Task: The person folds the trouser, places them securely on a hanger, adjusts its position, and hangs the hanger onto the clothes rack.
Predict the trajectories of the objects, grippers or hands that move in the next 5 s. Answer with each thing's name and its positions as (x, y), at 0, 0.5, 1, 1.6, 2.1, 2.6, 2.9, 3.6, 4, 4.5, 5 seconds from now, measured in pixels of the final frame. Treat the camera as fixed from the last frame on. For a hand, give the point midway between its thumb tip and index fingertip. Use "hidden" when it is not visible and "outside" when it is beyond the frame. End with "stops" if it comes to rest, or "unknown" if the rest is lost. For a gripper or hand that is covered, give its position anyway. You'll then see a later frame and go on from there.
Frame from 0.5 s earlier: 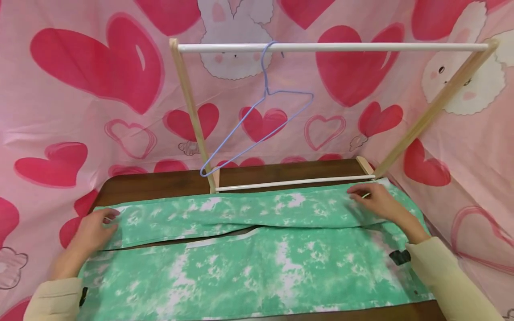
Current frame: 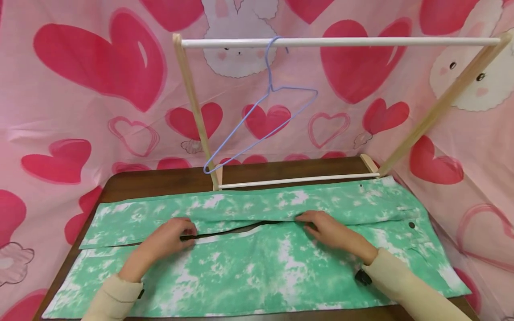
left hand: (193, 244) (202, 243) (200, 238) (192, 234) (193, 227) (190, 212) stops
right hand: (299, 227) (299, 217) (302, 214) (312, 216) (315, 211) (285, 223) (262, 229) (255, 220) (262, 217) (280, 207) (293, 203)

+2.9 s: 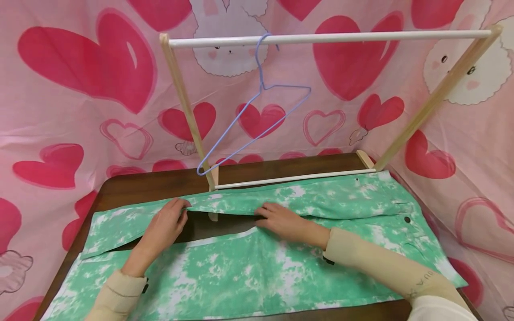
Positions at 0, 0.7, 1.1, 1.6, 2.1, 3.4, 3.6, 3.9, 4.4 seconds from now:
left hand: (186, 212) (185, 210) (185, 210) (186, 212) (186, 213) (187, 248) (188, 248) (190, 248) (193, 258)
right hand: (259, 228) (252, 220) (259, 216) (277, 205) (290, 201) (332, 191) (337, 186) (337, 183) (326, 184)

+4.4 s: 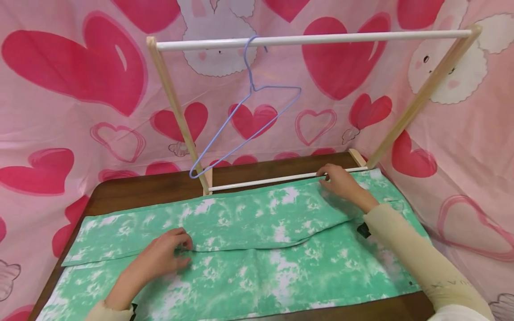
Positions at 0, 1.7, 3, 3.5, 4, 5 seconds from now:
green and white tie-dye trousers: (261, 245) (267, 257) (269, 255) (278, 251) (278, 252) (279, 256)
right hand: (319, 183) outside (340, 181) (342, 174) (317, 227) (317, 245)

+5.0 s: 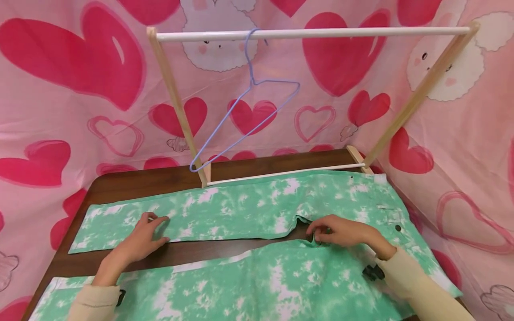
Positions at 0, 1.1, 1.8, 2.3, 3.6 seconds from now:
left hand: (166, 233) (109, 273) (127, 224) (124, 221) (144, 232)
right hand: (315, 239) (376, 228) (371, 227) (375, 223) (389, 183)

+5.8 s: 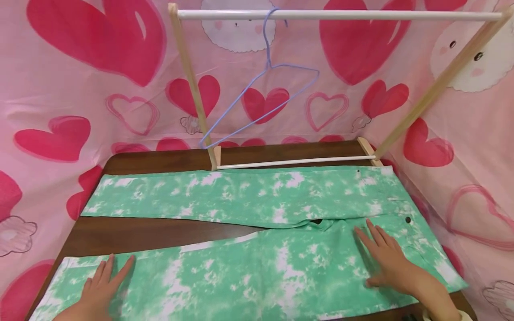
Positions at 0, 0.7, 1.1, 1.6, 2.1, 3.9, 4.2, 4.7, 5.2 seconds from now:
green and white tie-dye trousers: (273, 238) (269, 240) (266, 239) (267, 236) (266, 235) (256, 218) (254, 220) (252, 217) (254, 215)
right hand: (360, 258) (309, 301) (346, 280) (391, 255) (419, 237) unknown

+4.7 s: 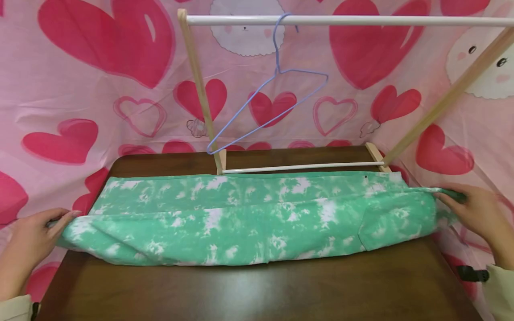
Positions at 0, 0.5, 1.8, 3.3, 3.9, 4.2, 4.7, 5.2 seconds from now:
green and white tie-dye trousers: (257, 225) (259, 221) (261, 214) (262, 211) stops
left hand: (70, 216) (96, 206) (114, 207) (131, 199) (133, 204) (134, 204) (134, 205) (127, 203)
right hand: (441, 194) (418, 199) (392, 194) (399, 184) (408, 192) (419, 170) (399, 175) (376, 186)

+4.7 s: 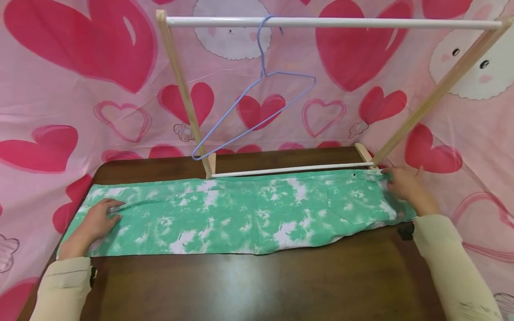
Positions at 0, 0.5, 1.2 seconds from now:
left hand: (118, 214) (111, 212) (99, 191)
right hand: (388, 175) (365, 187) (373, 169)

